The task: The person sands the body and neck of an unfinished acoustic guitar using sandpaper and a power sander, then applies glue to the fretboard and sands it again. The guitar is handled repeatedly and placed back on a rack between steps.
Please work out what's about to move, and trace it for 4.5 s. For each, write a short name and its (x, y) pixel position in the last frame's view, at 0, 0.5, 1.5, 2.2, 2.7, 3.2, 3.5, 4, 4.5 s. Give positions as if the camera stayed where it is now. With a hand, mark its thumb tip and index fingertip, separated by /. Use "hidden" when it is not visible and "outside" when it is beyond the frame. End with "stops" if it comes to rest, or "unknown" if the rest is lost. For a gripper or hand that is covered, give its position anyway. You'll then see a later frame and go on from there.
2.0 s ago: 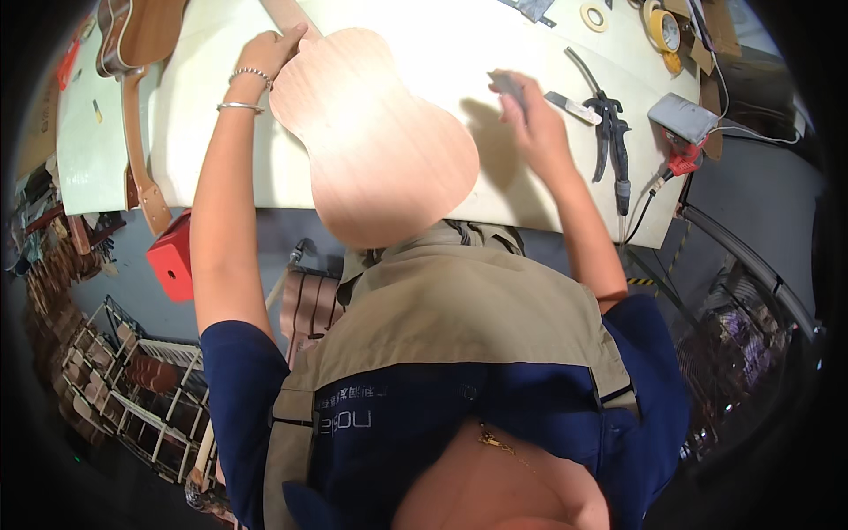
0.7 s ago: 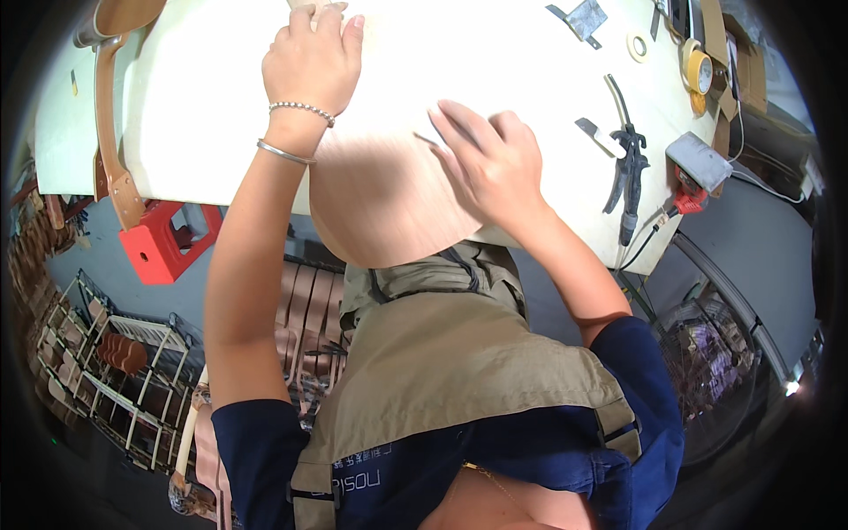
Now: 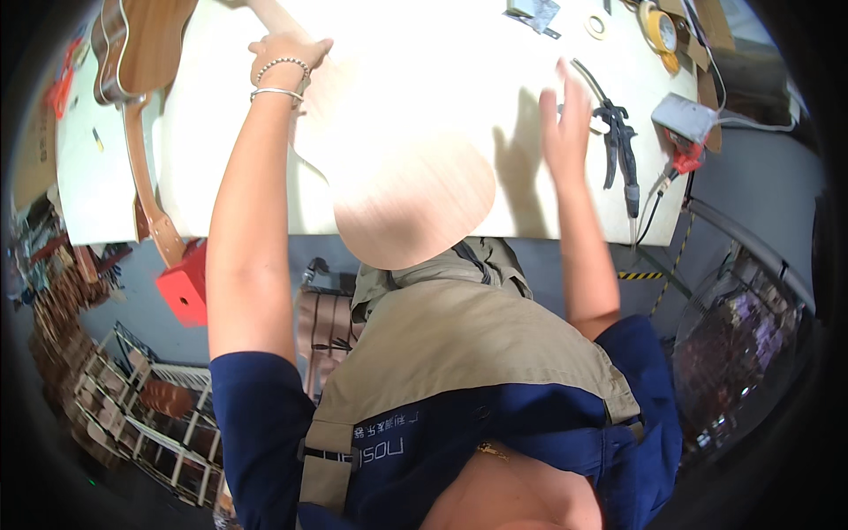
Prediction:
unfinished pale wooden guitar: (384, 152) (381, 133) (352, 137) (352, 123) (370, 135) (403, 150) (445, 145) (423, 143) (404, 165)
left hand: (321, 42)/(298, 63) outside (140, 182)/(163, 153) (117, 203)/(136, 148) (103, 246)/(118, 161) (156, 273)/(145, 173) (185, 263)/(185, 155) (127, 244)/(148, 135) (105, 307)/(75, 177)
right hand: (535, 92)/(552, 69) (528, 220)/(490, 176) (671, 191)/(572, 49) (641, 120)/(558, 59) (601, 127)/(550, 79) (513, 153)/(523, 117) (537, 142)/(529, 115) (572, 122)/(528, 98) (519, 118)/(470, 108)

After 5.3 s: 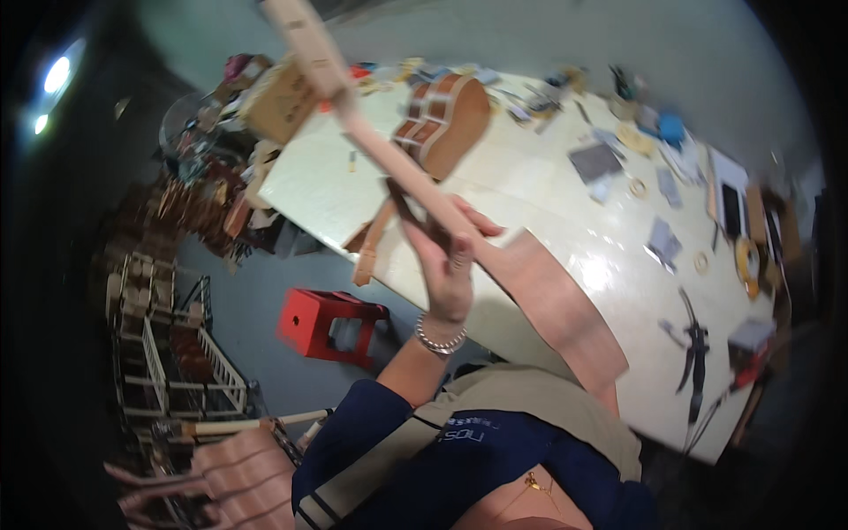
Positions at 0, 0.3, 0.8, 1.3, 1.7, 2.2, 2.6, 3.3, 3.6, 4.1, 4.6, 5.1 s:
unfinished pale wooden guitar: (543, 298) (505, 249) (502, 317) stops
red and black power sander: (749, 347) (749, 347) (749, 347) (749, 345) (730, 318) (685, 271) (675, 264) (681, 275) (680, 274) (674, 275) (689, 287) (671, 268)
left hand: (459, 230)/(402, 183) (484, 106)/(486, 104) (572, 299)/(583, 283) (573, 305)/(582, 291) (577, 306)/(585, 291) (581, 304)/(589, 292) stops
right hand: (588, 317)/(572, 320) (582, 309)/(567, 310) (729, 385)/(729, 391) (764, 361)/(760, 360) (741, 333)/(762, 317) (697, 277)/(721, 258) (686, 267)/(710, 249) (698, 271)/(724, 254) (694, 271)/(719, 252) (691, 268)/(716, 247) (704, 283)/(727, 267) (686, 262)/(710, 242)

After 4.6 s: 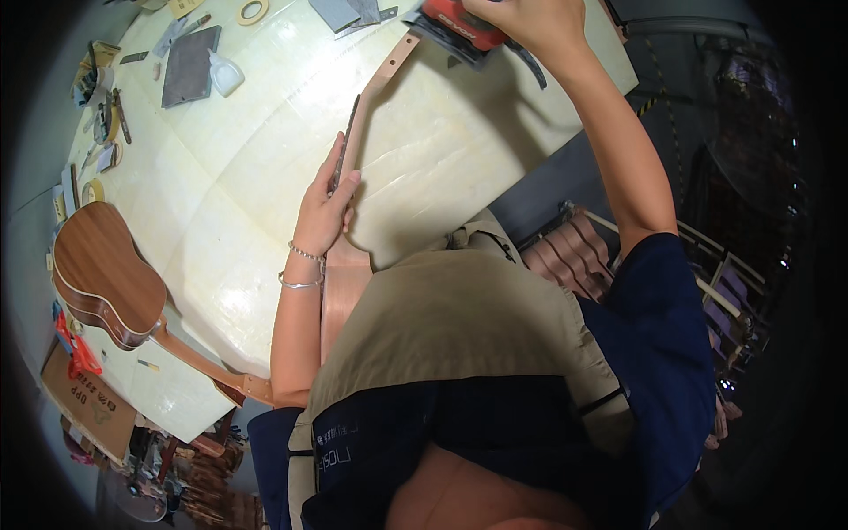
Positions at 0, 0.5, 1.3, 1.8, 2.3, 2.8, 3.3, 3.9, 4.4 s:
unfinished pale wooden guitar: (344, 285) (344, 287) (319, 349) (332, 312) (314, 317) (213, 399) (213, 393) (304, 308) (327, 291)
red and black power sander: (460, 24) (403, 33) (566, 96) (537, 198) (486, 182) (486, 162) (480, 170) (499, 177) (401, 161)
left hand: (358, 173)/(342, 141) (359, 173)/(343, 140) (307, 233)/(266, 150) (342, 188)/(325, 144) (304, 185)/(290, 142) unknown
right hand: outside outside (582, 96)/(619, 59) (542, 194)/(596, 159) (506, 195)/(539, 159) (516, 166)/(538, 130) (519, 150)/(533, 114) (510, 186)/(554, 150) (419, 189)/(432, 140)

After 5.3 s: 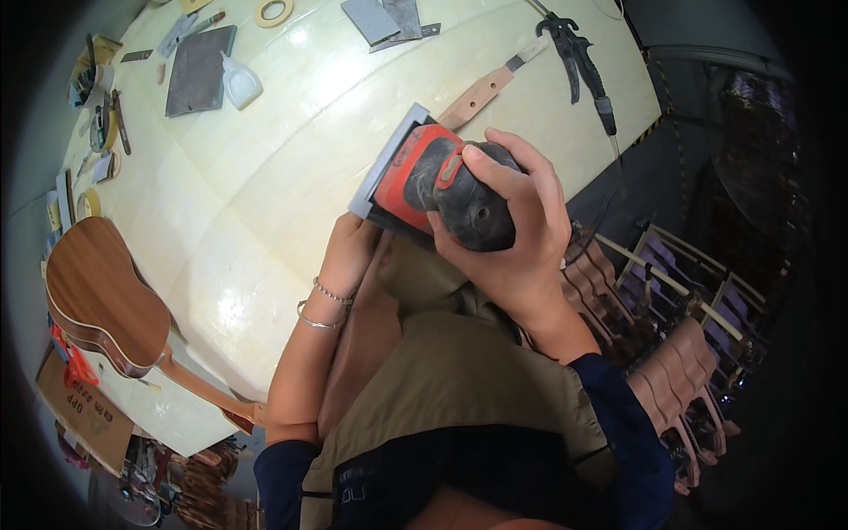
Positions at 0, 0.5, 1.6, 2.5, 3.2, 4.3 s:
unfinished pale wooden guitar: (364, 325) (368, 335) (373, 350) (366, 346) (355, 328) (365, 335)
red and black power sander: (435, 183) (556, 90) (509, 116) (552, 100) (462, 211) (516, 132)
left hand: (378, 205)/(392, 225) (394, 196)/(404, 177) (416, 228)/(408, 173) (404, 223)/(394, 171) (335, 206)/(368, 209) (357, 206)/(370, 210)
right hand: (456, 206)/(479, 148) (560, 91)/(606, 45) (511, 111)/(548, 77) (533, 121)/(577, 88) (475, 226)/(503, 188) (518, 126)/(569, 86)

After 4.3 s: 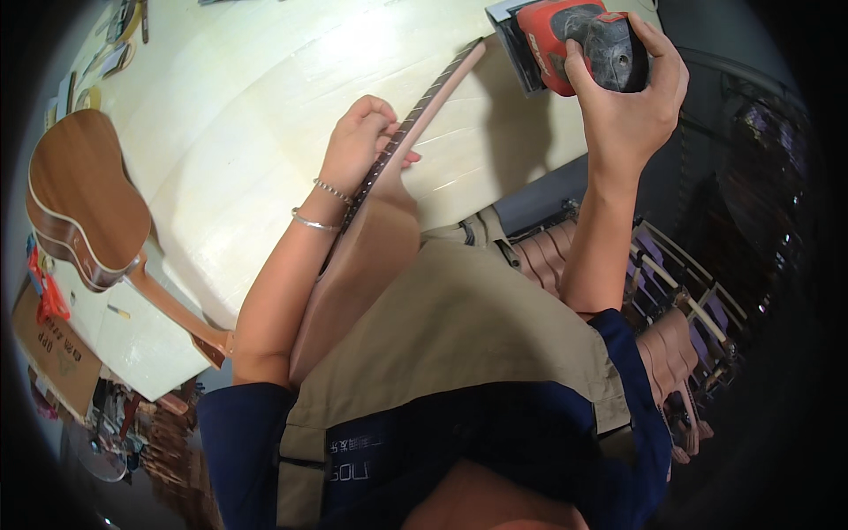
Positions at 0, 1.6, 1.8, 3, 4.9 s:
unfinished pale wooden guitar: (367, 252) (453, 67) (462, 65) (298, 84) (535, 98)
red and black power sander: (572, 46) (625, 23) (608, 14) (641, 10) (641, 10)
left hand: (383, 110)/(396, 119) (426, 97)/(468, 54) (434, 95)/(473, 55) unknown
right hand: (573, 45)/(625, 18) (666, 26)/(658, 21) (652, 17)/(643, 13) (502, 35)/(459, 28) (597, 45)/(544, 36)

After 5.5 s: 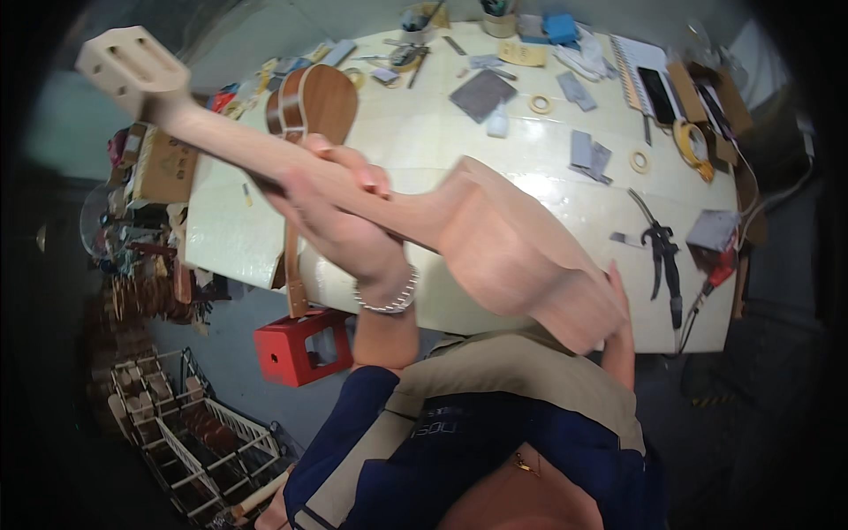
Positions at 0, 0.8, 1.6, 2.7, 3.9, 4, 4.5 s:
unfinished pale wooden guitar: (504, 245) (438, 246) (444, 234) (440, 231) stops
small folded grey sandpaper: (580, 148) (597, 151) (518, 148) (594, 122) stops
small white plastic glue bottle: (497, 123) (497, 123) (497, 123) (503, 121) (517, 115) (519, 113) (527, 109)
grey and blue sanding block: (482, 95) (482, 95) (482, 95) (482, 95) (520, 96) (521, 100) (514, 107)
left hand: (286, 163)/(277, 129) (490, 190)/(496, 177) (490, 196)/(493, 183) (492, 194)/(497, 183) (490, 113)/(497, 88) (493, 116)/(499, 90) (489, 111)/(491, 94)
right hand: (611, 264)/(580, 265) (590, 160)/(609, 159) (522, 178)/(523, 151) (494, 126)/(519, 130) (520, 128)/(532, 123) (522, 127)/(535, 122) (531, 130)/(544, 123)

